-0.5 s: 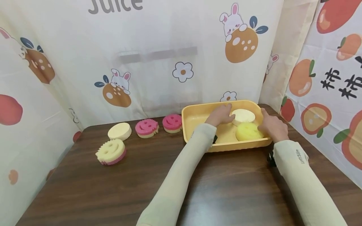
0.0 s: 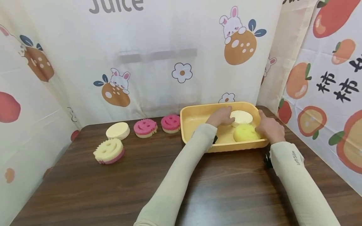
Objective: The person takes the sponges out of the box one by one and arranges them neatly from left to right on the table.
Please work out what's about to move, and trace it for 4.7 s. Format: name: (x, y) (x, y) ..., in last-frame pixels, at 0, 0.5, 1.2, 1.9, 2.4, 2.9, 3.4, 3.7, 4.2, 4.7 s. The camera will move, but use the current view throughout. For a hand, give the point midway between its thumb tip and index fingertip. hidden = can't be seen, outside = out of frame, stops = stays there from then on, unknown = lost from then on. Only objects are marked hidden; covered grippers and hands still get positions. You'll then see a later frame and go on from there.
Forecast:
left hand: (234, 113) (237, 114) (239, 116) (237, 121) (239, 122) (239, 122) (240, 120) (239, 119) (238, 113) (236, 111)

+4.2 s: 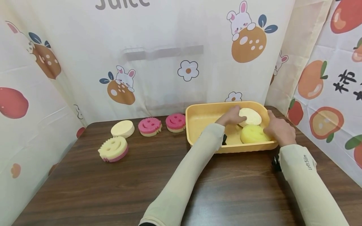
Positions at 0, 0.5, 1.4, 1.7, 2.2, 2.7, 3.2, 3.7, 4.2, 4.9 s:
cream round sponge: (249, 117) (247, 117) (244, 114) (244, 113) (245, 110) (244, 107) (244, 104) (239, 106) (237, 106) (232, 109)
left hand: (246, 114) (244, 111) (240, 106) (240, 104) (241, 103) (241, 99) (242, 95) (237, 97) (235, 98) (230, 100)

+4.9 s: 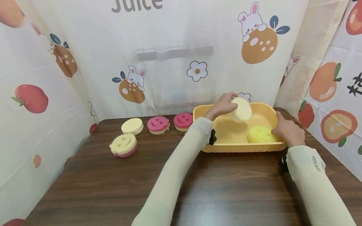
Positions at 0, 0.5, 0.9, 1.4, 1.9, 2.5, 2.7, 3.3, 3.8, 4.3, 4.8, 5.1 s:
cream round sponge: (240, 110) (238, 110) (238, 109) (234, 109) (230, 111) (228, 112) (225, 112) (214, 115) (207, 115) (201, 117) (194, 117) (190, 118)
left hand: (238, 101) (235, 101) (233, 100) (231, 99) (228, 100) (224, 102) (222, 102) (212, 103) (204, 104) (199, 105) (191, 106) (187, 106)

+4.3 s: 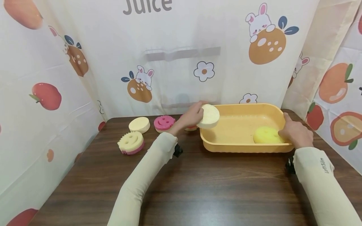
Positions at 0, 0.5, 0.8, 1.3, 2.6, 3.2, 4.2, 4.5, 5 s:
cream round sponge: (208, 117) (200, 117) (196, 117) (189, 121) (173, 133) (166, 138) (162, 140) stops
left hand: (206, 105) (198, 105) (193, 106) (187, 111) (172, 122) (166, 127) (160, 131) stops

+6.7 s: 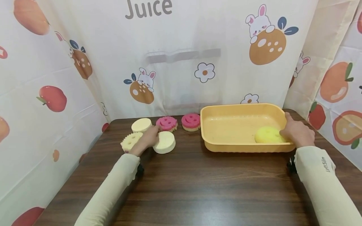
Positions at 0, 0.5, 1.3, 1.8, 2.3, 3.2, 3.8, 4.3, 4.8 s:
left hand: (159, 133) (162, 128) (166, 125) (169, 124) (175, 124) (189, 121) (198, 120) (204, 120) (209, 120)

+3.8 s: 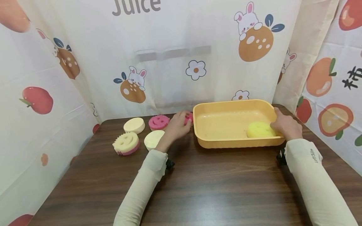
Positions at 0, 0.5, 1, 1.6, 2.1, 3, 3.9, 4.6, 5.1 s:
left hand: (190, 118) (196, 117) (201, 117) (208, 117) (216, 117) (228, 117) (241, 116) (248, 117) (251, 118)

